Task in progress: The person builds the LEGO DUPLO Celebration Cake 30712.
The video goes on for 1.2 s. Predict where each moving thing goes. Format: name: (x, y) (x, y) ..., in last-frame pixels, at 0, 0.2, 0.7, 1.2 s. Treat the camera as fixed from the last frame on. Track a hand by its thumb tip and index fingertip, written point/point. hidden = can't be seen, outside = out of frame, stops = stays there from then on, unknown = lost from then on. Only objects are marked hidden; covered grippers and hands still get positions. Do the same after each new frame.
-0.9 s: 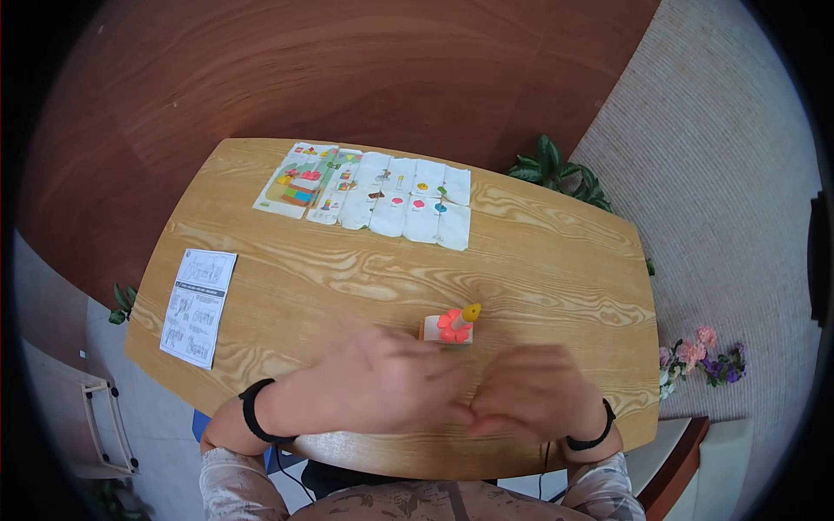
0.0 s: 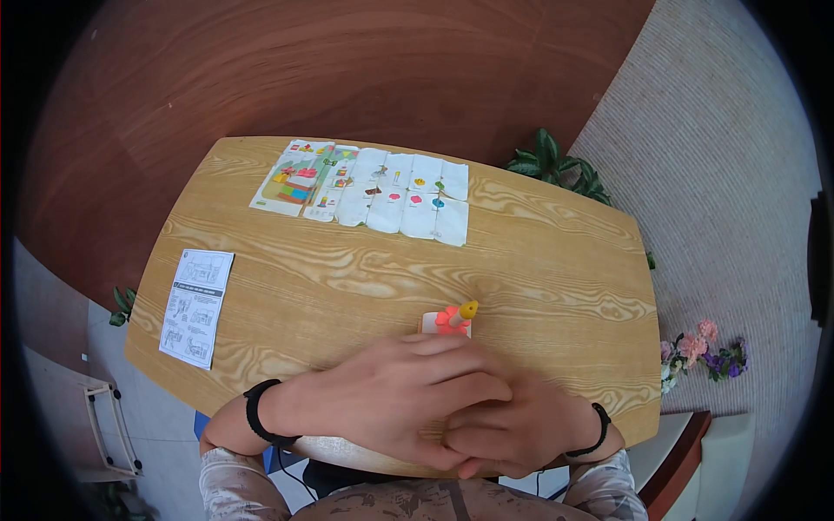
left hand: (468, 450)/(505, 393) (460, 468)/(522, 395) (463, 485)/(542, 431) (472, 467)/(524, 412)
right hand: (451, 464)/(470, 446) (447, 482)/(462, 460) (456, 485)/(447, 471) (457, 477)/(461, 465)

